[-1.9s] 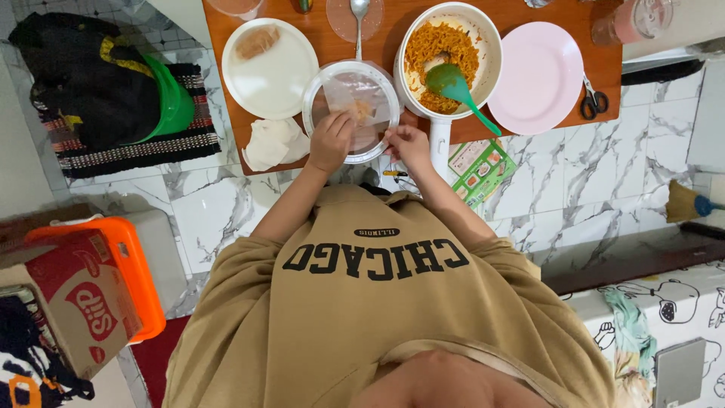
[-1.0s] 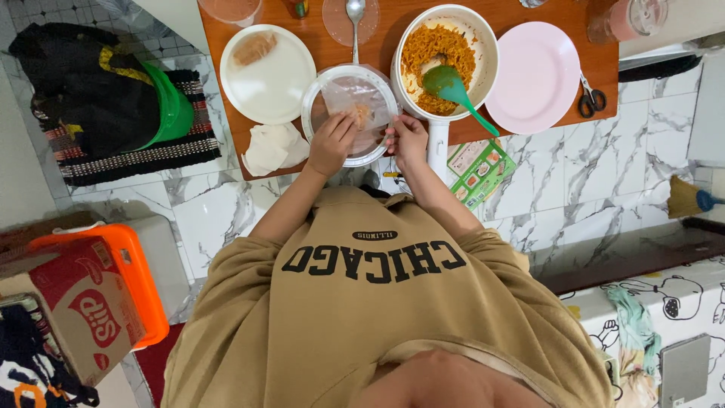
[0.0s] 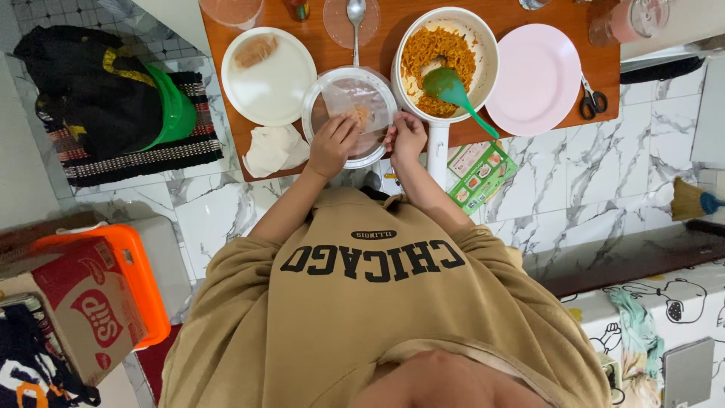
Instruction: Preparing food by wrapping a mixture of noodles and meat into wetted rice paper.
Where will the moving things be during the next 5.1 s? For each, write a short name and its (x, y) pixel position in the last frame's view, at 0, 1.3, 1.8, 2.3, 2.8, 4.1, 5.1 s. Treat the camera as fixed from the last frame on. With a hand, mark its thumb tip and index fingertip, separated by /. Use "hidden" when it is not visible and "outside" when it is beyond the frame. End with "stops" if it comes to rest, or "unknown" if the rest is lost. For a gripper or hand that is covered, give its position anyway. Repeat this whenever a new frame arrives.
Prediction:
left hand: (354, 138)/(358, 123) (350, 140)/(353, 126) (350, 143)/(350, 129) (345, 141)/(351, 130) (346, 140)/(347, 129) (347, 136)/(355, 119) (349, 98)/(348, 96)
right hand: (397, 114)/(397, 114) (354, 118)/(356, 114) (348, 128)/(345, 120) (368, 130)/(350, 109) (380, 123)/(364, 113) (362, 127)/(357, 114) (364, 95)/(366, 90)

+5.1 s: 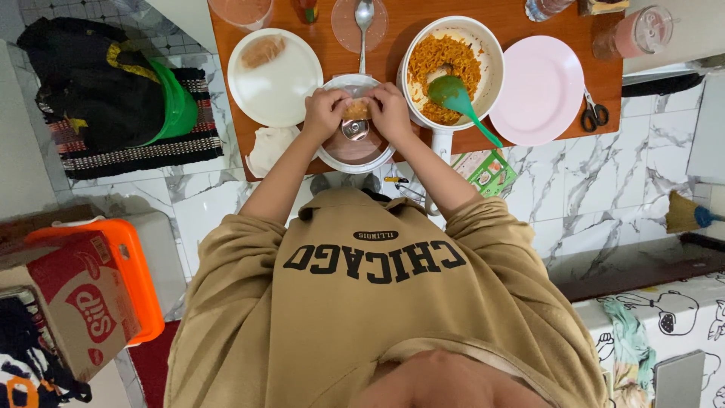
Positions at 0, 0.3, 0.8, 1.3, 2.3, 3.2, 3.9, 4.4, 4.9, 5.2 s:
left hand: (350, 101)/(349, 99) (351, 101)/(348, 97) (343, 98)/(344, 95) (349, 122)/(352, 99) (331, 163)/(330, 158) (333, 162)/(332, 154) stops
right hand: (366, 99)/(368, 93) (367, 104)/(361, 94) (359, 120)/(357, 96) (359, 120)/(356, 93) (354, 117)/(350, 91) (356, 111)/(346, 88) (361, 128)/(350, 109) (358, 120)/(350, 102) (358, 108)/(351, 95) (355, 111)/(344, 93)

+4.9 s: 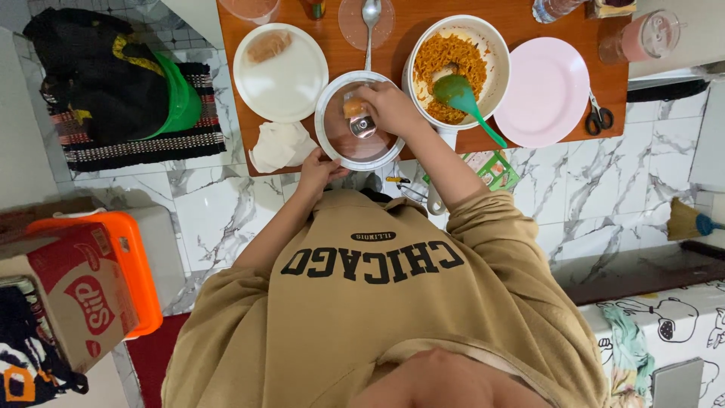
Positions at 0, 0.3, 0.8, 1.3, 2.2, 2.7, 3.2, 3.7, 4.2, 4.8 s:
noodle-filled rice paper roll: (355, 107) (352, 103) (352, 98) (351, 97) (350, 90) (349, 85) (353, 71) (351, 77) (351, 92) (320, 105)
left hand: (338, 159)/(336, 150) (338, 159)/(336, 148) (338, 159)/(336, 148) (338, 159)/(336, 148) (338, 159)/(336, 149) (337, 158)/(335, 149) (337, 158)/(335, 150) (338, 157)/(336, 152) (320, 139)/(318, 142) (309, 105)/(309, 80)
right hand: (365, 106)/(359, 93) (363, 109)/(353, 91) (360, 108)/(356, 85) (361, 112)/(355, 76) (357, 99)/(350, 78) (357, 88)/(350, 74) (354, 70)/(353, 63) (362, 62)/(347, 67) (362, 73)/(341, 87) (327, 83)/(310, 98)

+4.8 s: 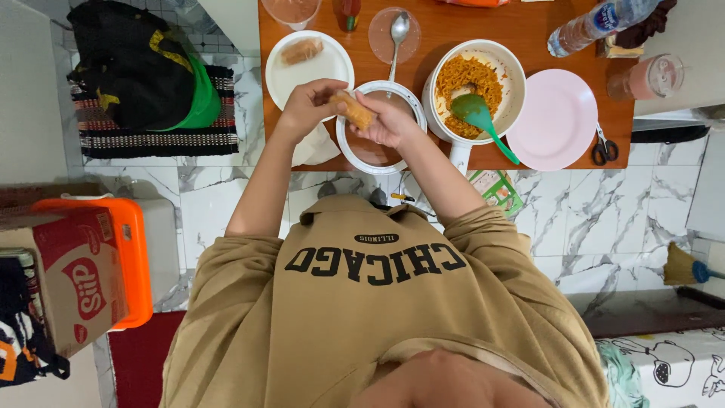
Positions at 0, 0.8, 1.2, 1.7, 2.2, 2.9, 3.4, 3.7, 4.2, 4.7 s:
noodle-filled rice paper roll: (353, 110) (285, 77) (272, 53) (274, 37) (278, 37) (270, 27) (283, 33) (391, 152) stops
left hand: (344, 108)/(346, 86) (292, 85)/(286, 73) (278, 77)/(267, 54) (280, 70)/(271, 50) (283, 69)/(275, 53) (283, 75)/(278, 51) (301, 78)/(291, 53) (291, 71)/(284, 45) (316, 102)/(313, 100) (434, 174)/(430, 161)
right hand: (362, 91)/(344, 102) (320, 86)/(314, 75) (310, 67)/(313, 57) (307, 56)/(310, 46) (310, 62)/(311, 48) (312, 72)/(300, 37) (323, 73)/(311, 40) (335, 63)/(323, 34) (366, 102)/(379, 96) (468, 183)/(480, 169)

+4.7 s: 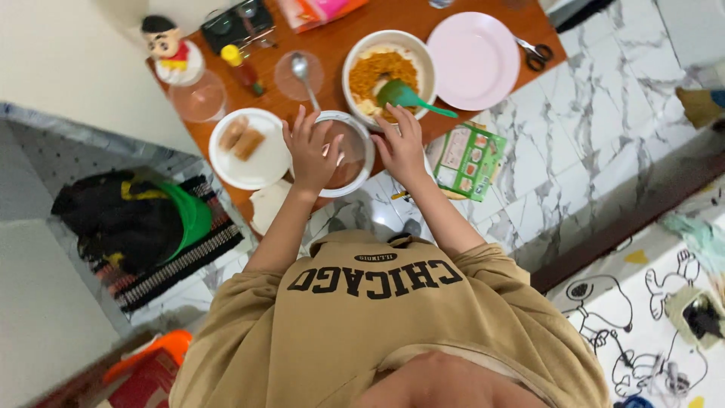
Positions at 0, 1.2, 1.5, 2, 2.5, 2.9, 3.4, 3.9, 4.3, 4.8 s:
green rice paper package: (464, 160) (464, 160) (441, 176) (435, 182) (447, 183) (463, 176) (467, 190) (463, 192) (453, 201) (447, 203)
left hand: (340, 137)/(330, 124) (429, 189)/(430, 181) (412, 190)/(409, 181) (405, 178)/(397, 174) (420, 181)/(419, 178) (465, 195)/(462, 192) (468, 225)/(472, 220) (477, 229)/(475, 224) (473, 204)/(473, 197) (454, 205)/(449, 202)
right hand: (374, 138)/(378, 119) (482, 208)/(484, 205) (465, 216)/(464, 211) (453, 222)/(458, 210) (453, 220)/(460, 209) (472, 193)/(474, 185) (477, 203)/(479, 199) (474, 206)/(471, 207) (468, 210)/(467, 211) (476, 214)/(474, 217)

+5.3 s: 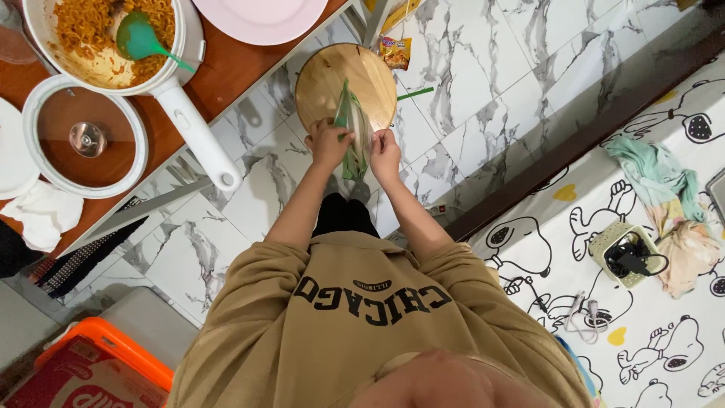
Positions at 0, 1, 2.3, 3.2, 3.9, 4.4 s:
green rice paper package: (352, 134) (346, 130) (346, 130) (344, 129) (352, 108) (369, 116)
dry round rice paper sheet: hidden hidden hidden (349, 124) (356, 105) (364, 91)
left hand: (355, 136)/(348, 135) (353, 138)/(349, 136) (353, 139)/(348, 136) (345, 139)/(338, 140) (366, 130)/(357, 127) (376, 125)/(366, 119)
right hand: (374, 133)/(375, 136) (356, 143)/(360, 125) (359, 141)/(360, 123) (360, 145)/(358, 128) (360, 133)/(362, 121) (362, 128)/(363, 117)

